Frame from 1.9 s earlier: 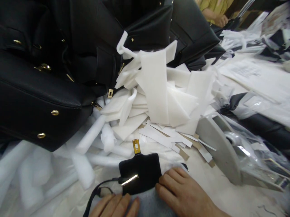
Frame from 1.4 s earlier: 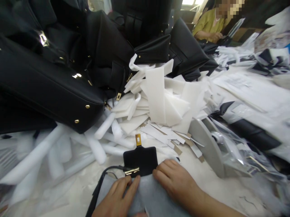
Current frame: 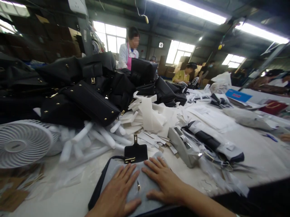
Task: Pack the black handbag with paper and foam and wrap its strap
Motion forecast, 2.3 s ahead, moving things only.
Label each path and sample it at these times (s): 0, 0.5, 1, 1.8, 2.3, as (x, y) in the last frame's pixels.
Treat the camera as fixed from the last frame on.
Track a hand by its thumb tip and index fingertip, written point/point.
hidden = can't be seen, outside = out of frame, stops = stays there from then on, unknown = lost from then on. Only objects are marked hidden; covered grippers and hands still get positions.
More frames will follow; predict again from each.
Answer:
translucent tissue paper sheet: (138, 192) (142, 184) (142, 181) (143, 189) (138, 197)
left hand: (137, 200)/(140, 172) (137, 203)/(140, 172) (133, 190)/(140, 171) (138, 201)/(140, 172) (137, 202)/(142, 175)
right hand: (147, 194)/(141, 168) (124, 150)/(125, 152) unknown

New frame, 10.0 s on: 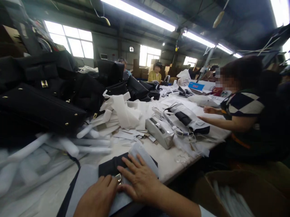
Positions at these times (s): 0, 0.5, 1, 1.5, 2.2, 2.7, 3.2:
translucent tissue paper sheet: (113, 194) (120, 191) (120, 188) (121, 187) hidden hidden (116, 186)
white foam sheet: (121, 111) (121, 111) (121, 111) (121, 111) (121, 111) (121, 110) (103, 180)
left hand: (112, 188)/(116, 190) (119, 197)/(119, 181) (116, 193)/(119, 174) (111, 190)/(121, 174) unknown
right hand: (121, 191)/(118, 168) (137, 170)/(131, 157) (133, 175)/(124, 167) (131, 169)/(125, 160) (137, 129)/(131, 126) (123, 111)/(124, 108) (118, 180)/(109, 178)

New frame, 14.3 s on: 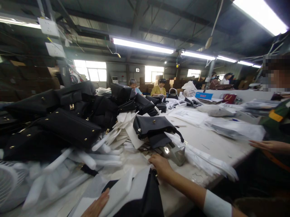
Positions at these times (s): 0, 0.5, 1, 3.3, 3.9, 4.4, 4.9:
black handbag with gold clasp: hidden hidden (115, 181) (120, 212) (120, 216) (122, 208) (123, 202)
translucent tissue paper sheet: hidden hidden (105, 162) outside outside (132, 209) (133, 196)
white foam sheet: hidden hidden hidden (120, 216) outside (122, 214) (125, 210)
thin translucent wrapping strip: (144, 164) hidden hidden hidden hidden hidden (128, 158)

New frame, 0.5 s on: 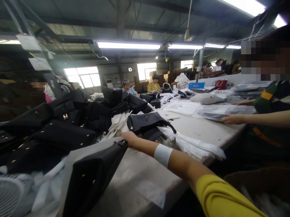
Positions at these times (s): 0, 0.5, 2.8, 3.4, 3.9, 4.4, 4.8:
black handbag with gold clasp: hidden (112, 176) (119, 201) (118, 204) (121, 198) (123, 193) (121, 198)
translucent tissue paper sheet: hidden (101, 162) (129, 210) (128, 211) (130, 197) (131, 187) (129, 203)
white foam sheet: hidden hidden (119, 205) (117, 206) (121, 202) (125, 199) (121, 203)

